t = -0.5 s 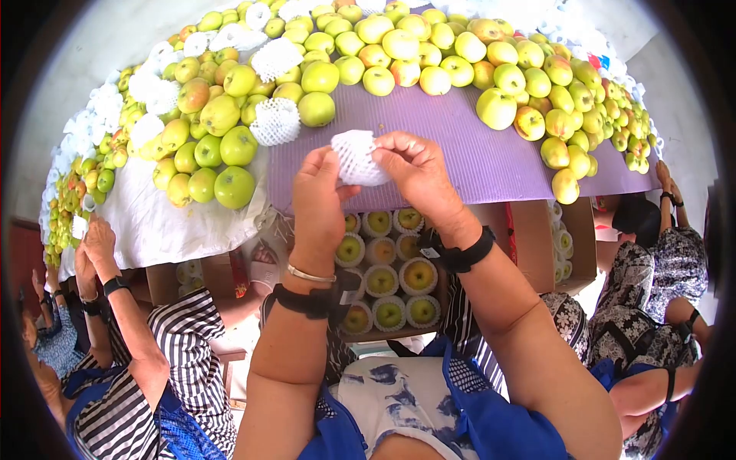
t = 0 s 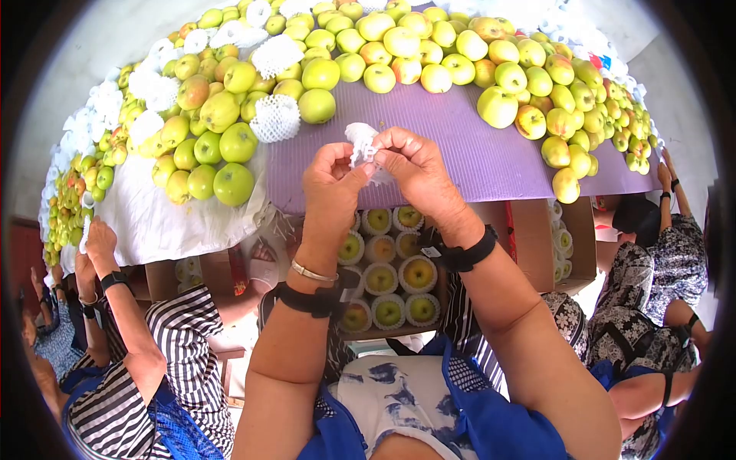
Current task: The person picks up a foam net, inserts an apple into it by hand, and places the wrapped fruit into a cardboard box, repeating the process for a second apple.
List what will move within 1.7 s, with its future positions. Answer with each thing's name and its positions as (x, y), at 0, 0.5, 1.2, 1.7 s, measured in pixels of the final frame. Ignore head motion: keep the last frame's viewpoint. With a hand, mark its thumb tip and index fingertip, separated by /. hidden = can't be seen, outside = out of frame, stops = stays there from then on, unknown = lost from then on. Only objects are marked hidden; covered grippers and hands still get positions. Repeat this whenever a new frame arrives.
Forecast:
white foam net: (363, 146) (379, 155) (345, 165) (357, 175)
left hand: (367, 163)/(359, 149) (329, 156)/(331, 144) (330, 152)/(334, 141) (332, 164)/(318, 157)
right hand: (377, 152)/(372, 153) (413, 122)/(409, 124) (362, 171)/(369, 147) (384, 151)/(380, 144)

